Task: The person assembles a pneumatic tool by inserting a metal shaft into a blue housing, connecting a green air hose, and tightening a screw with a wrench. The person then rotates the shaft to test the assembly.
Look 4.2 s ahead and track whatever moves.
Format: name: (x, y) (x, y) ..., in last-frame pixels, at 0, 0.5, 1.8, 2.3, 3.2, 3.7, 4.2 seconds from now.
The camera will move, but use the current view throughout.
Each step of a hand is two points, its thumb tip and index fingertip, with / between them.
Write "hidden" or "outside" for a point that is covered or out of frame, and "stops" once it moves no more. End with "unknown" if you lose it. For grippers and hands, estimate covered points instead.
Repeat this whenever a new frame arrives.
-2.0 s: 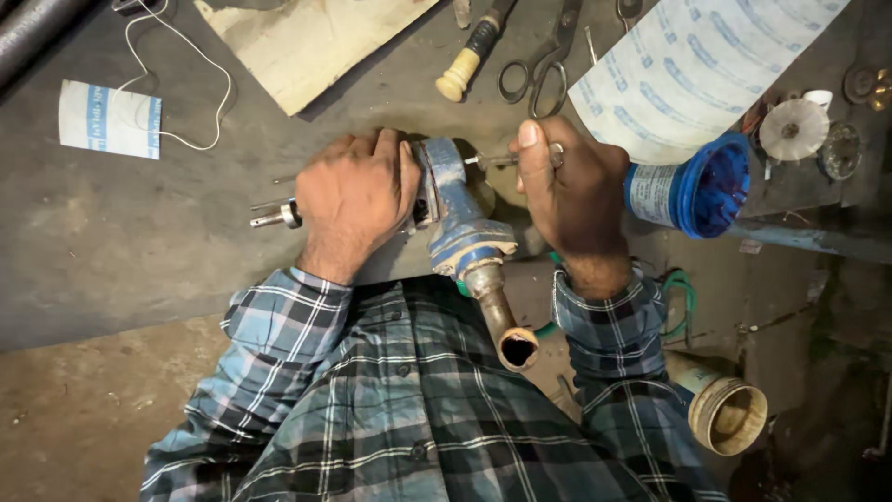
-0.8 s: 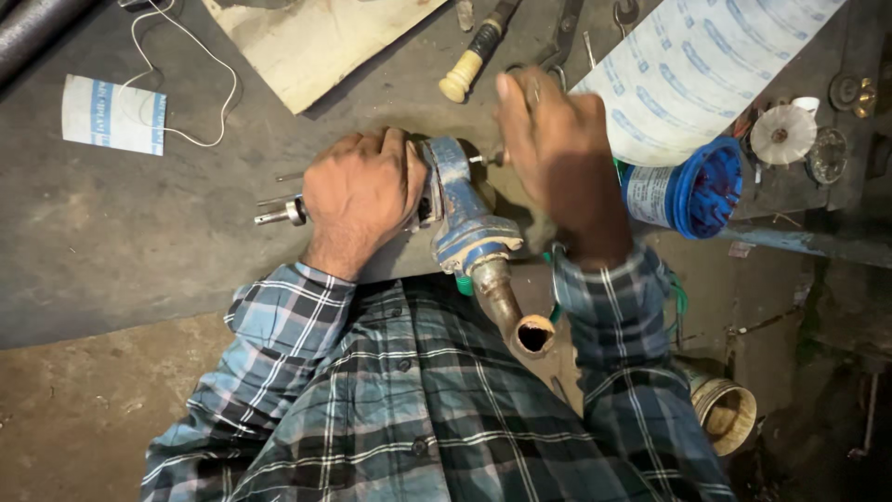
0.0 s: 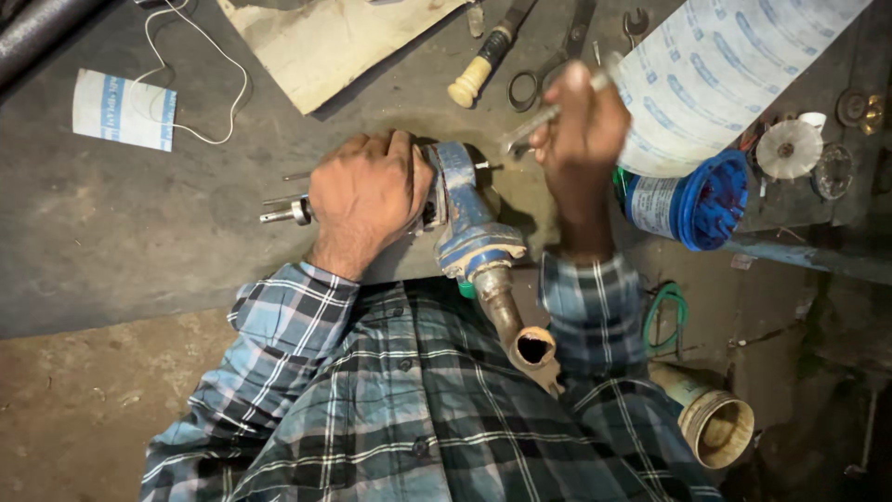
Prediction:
silver open-end wrench: (557, 109) (540, 201) (507, 215) (511, 209) (484, 89) (574, 128) (618, 179)
right hand: (564, 74)/(544, 92) (542, 200)/(536, 189) (484, 246)/(503, 206) (515, 234)/(506, 198) (471, 53)/(482, 84) (611, 96)/(560, 127) (690, 175)/(621, 188)

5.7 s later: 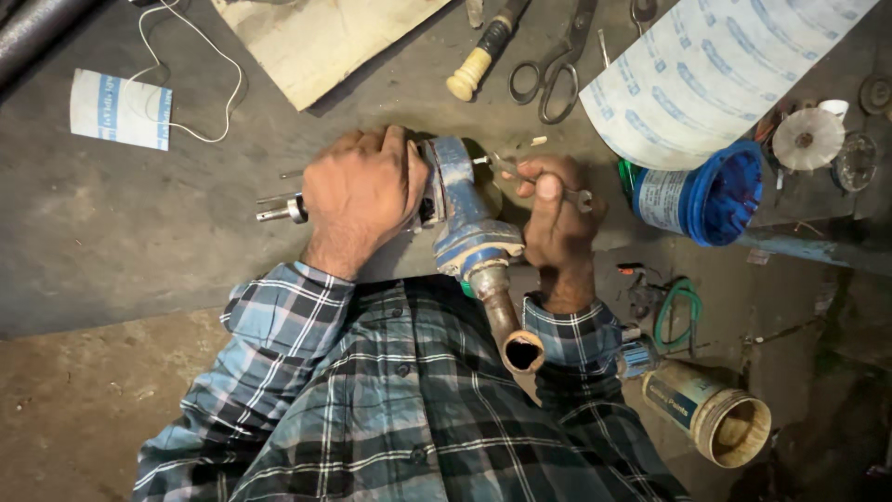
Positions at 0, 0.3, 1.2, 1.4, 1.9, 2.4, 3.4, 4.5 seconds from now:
silver open-end wrench: (541, 183) (538, 182) (531, 164) (524, 132) (489, 92) (502, 104) (542, 176) (473, 114)
blue metal tool housing with pipe and shaft: (464, 220) (467, 222) (469, 221) (470, 220) (469, 220) (471, 220) (470, 219) (433, 218)
left hand: (412, 149)/(394, 150) (416, 152)/(397, 151) (416, 149)/(398, 150) (418, 148)/(398, 150) (418, 148)/(399, 150) (421, 150)/(400, 151) (420, 147)/(400, 150) (384, 144)/(368, 146)
right hand: (550, 176)/(526, 172) (547, 180)/(528, 169) (514, 150)/(513, 155) (502, 117)/(505, 131) (471, 60)/(480, 84) (496, 78)/(491, 109) (544, 158)/(530, 163) (465, 105)/(470, 105)

